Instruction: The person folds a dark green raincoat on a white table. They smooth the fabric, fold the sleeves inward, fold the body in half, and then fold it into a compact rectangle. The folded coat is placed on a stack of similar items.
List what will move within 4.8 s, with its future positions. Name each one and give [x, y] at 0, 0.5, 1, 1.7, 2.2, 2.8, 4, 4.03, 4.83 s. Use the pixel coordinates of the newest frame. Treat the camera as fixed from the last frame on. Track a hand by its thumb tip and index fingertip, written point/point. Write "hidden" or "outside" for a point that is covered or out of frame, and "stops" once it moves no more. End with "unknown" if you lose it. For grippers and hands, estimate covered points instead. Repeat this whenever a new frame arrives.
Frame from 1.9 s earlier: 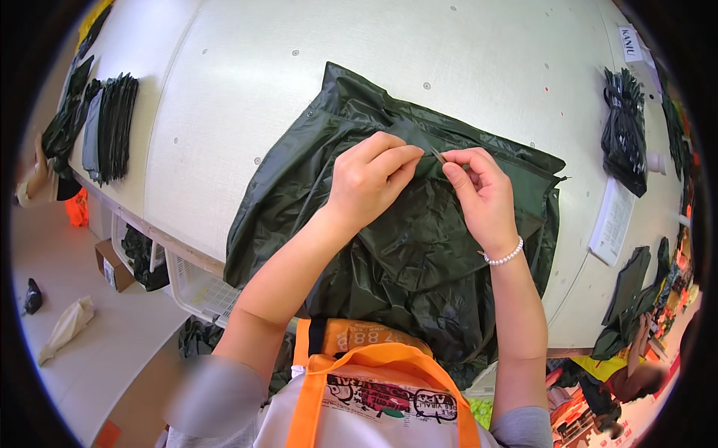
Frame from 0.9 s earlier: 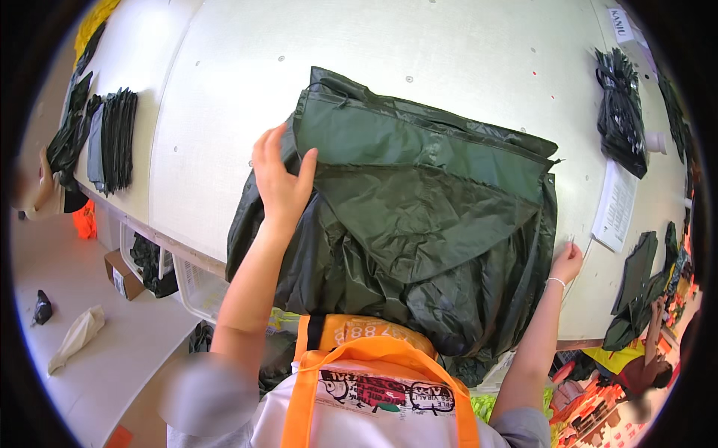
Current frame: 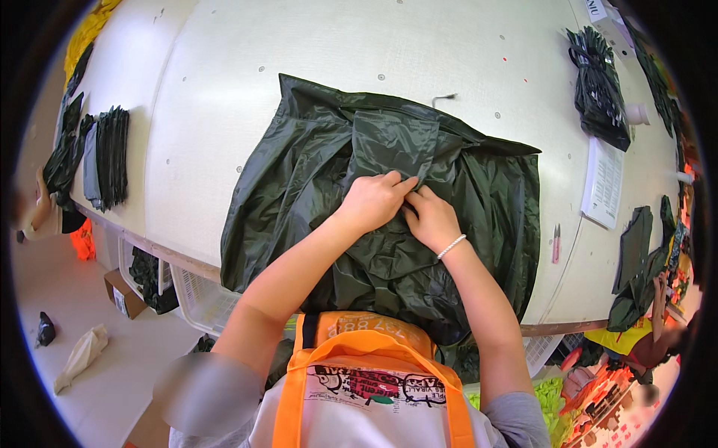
left hand: [399, 195]/[415, 180] [391, 194]/[406, 181] [387, 232]/[396, 218] [379, 204]/[390, 186] [380, 203]/[391, 188] [389, 162]/[388, 148] [368, 103]/[370, 97] [367, 102]/[368, 95] [353, 106]/[363, 100]
right hand: [409, 211]/[405, 196] [422, 265]/[399, 235] [409, 191]/[419, 193] [407, 172]/[416, 174] [398, 116]/[396, 114] [408, 167]/[409, 160] [409, 150]/[409, 132] [409, 150]/[409, 132] [412, 109]/[417, 112]

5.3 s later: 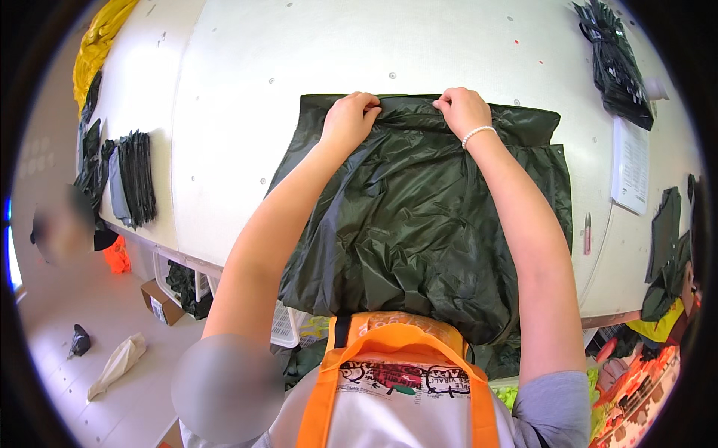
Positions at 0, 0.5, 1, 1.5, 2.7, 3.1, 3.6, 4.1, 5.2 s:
left hand: [378, 110]/[375, 101] [372, 94]/[370, 93] [463, 147]/[469, 120] [492, 113]/[481, 119] [452, 99]/[447, 102] [441, 114]/[434, 116] [402, 117]/[398, 116] [387, 117]/[384, 117] [347, 119]/[318, 103]
right hand: [438, 103]/[445, 107] [436, 113]/[444, 112] [499, 124]/[493, 112] [503, 123]/[509, 121] [520, 126]/[523, 124] [497, 131]/[500, 119] [452, 132]/[452, 133] [457, 135]/[462, 134] [504, 140]/[503, 136]

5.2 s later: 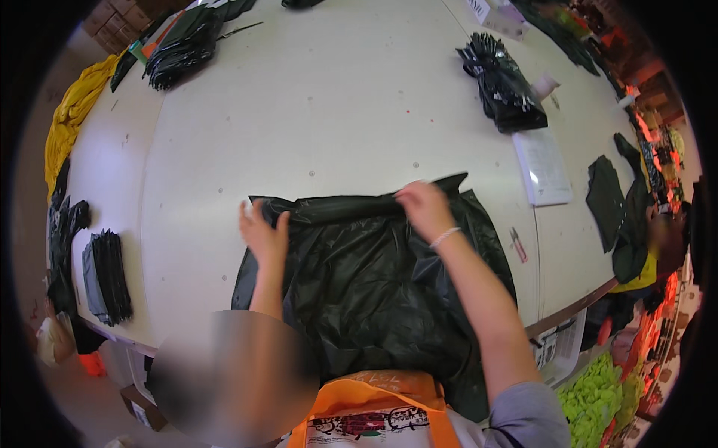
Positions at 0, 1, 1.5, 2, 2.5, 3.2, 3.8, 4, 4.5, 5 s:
dark green raincoat: [370, 291] [369, 303] [358, 324] [357, 326] [354, 328] [358, 335] [351, 358] [352, 355] [343, 363] [342, 361]
pink-handled thread snips: [518, 244] [354, 240] [326, 262] [344, 257] [318, 280] [332, 270] [271, 355] [273, 357] [262, 354] [256, 362]
left hand: [283, 216]/[258, 206] [297, 239]/[306, 237] [305, 255]/[308, 247] [281, 243]/[299, 239] [283, 247]/[300, 242] [278, 291]/[281, 279] [289, 305]/[284, 295] [297, 306]/[290, 297] [288, 307]/[284, 300] [281, 303]/[282, 294]
right hand: [411, 199]/[410, 196] [345, 233]/[344, 225] [326, 246]/[332, 241] [353, 239]/[361, 225] [336, 254]/[346, 239] [332, 240]/[339, 236] [296, 307]/[287, 299] [297, 306]/[289, 303] [297, 302]/[303, 283] [291, 309]/[297, 294]

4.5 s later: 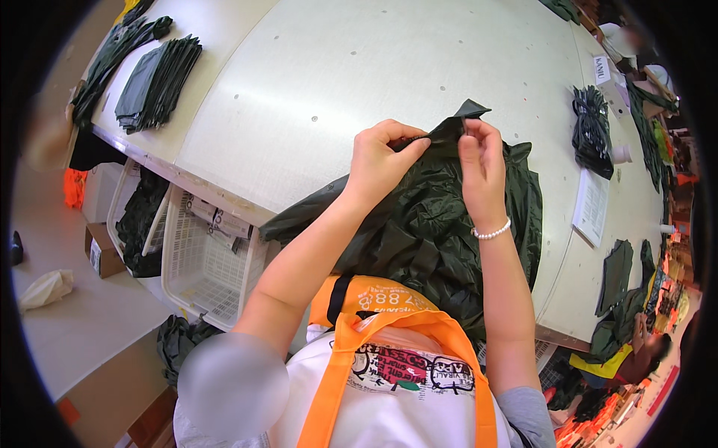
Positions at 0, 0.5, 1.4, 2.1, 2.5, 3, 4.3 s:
dark green raincoat: [429, 230] [427, 228] [432, 221] [433, 225] [449, 200] [457, 215] [433, 209]
pink-handled thread snips: [466, 128] [443, 136] [429, 130] [447, 143] [518, 182] [540, 192] [569, 260]
left hand: [424, 144]/[420, 139] [420, 138]/[420, 134] [407, 130]/[409, 126] [419, 145]/[424, 142] [395, 106]/[392, 85] [507, 155]/[509, 128] [498, 206]/[462, 189]
right hand: [453, 137]/[460, 129] [436, 144]/[450, 135] [423, 138]/[436, 131] [442, 156]/[458, 156] [498, 175]/[502, 175] [527, 195]/[529, 192] [496, 239]/[502, 226]

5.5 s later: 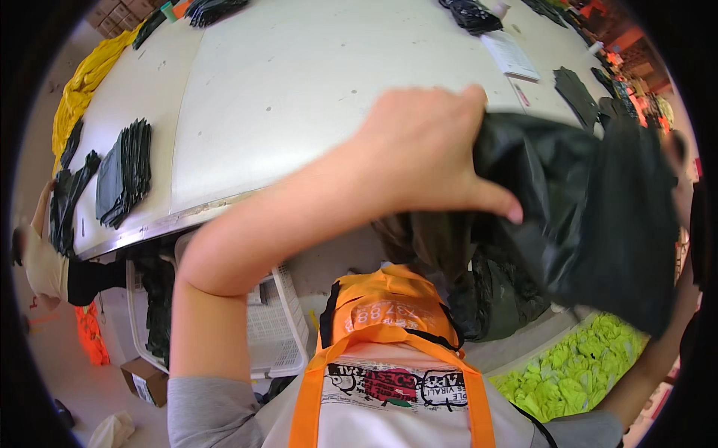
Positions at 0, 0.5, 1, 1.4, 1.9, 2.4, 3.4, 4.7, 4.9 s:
dark green raincoat: [550, 218] [454, 96] [360, 27] [356, 82] [355, 109] [351, 114] [349, 110] [354, 108] [351, 113]

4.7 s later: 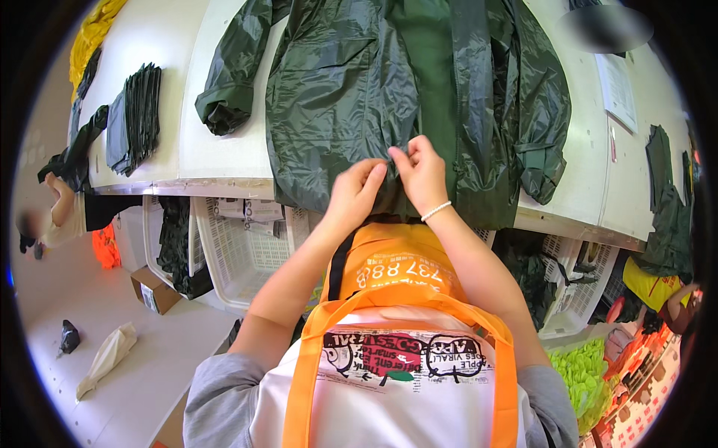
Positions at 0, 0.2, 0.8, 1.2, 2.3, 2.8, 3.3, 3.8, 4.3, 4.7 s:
dark green raincoat: [404, 95] [399, 96] [400, 102] [405, 94] [405, 85] [404, 90] [406, 94] [409, 93] [415, 100] [416, 103]
left hand: [382, 169]/[381, 169] [375, 173]/[369, 175] [369, 165]/[364, 178] [376, 151]/[367, 169] [403, 174]/[391, 178] [398, 194]/[378, 213] [390, 188]/[394, 191] [407, 176]/[407, 177] [427, 172]/[430, 174] [419, 174]/[422, 177]
right hand: [390, 152]/[407, 158] [375, 191]/[385, 181] [393, 184]/[398, 174] [403, 115]/[409, 117] [407, 115]/[413, 108] [400, 184]/[406, 186] [402, 187]/[404, 189] [453, 186]/[460, 183] [429, 184]/[428, 187] [438, 188]/[437, 189]

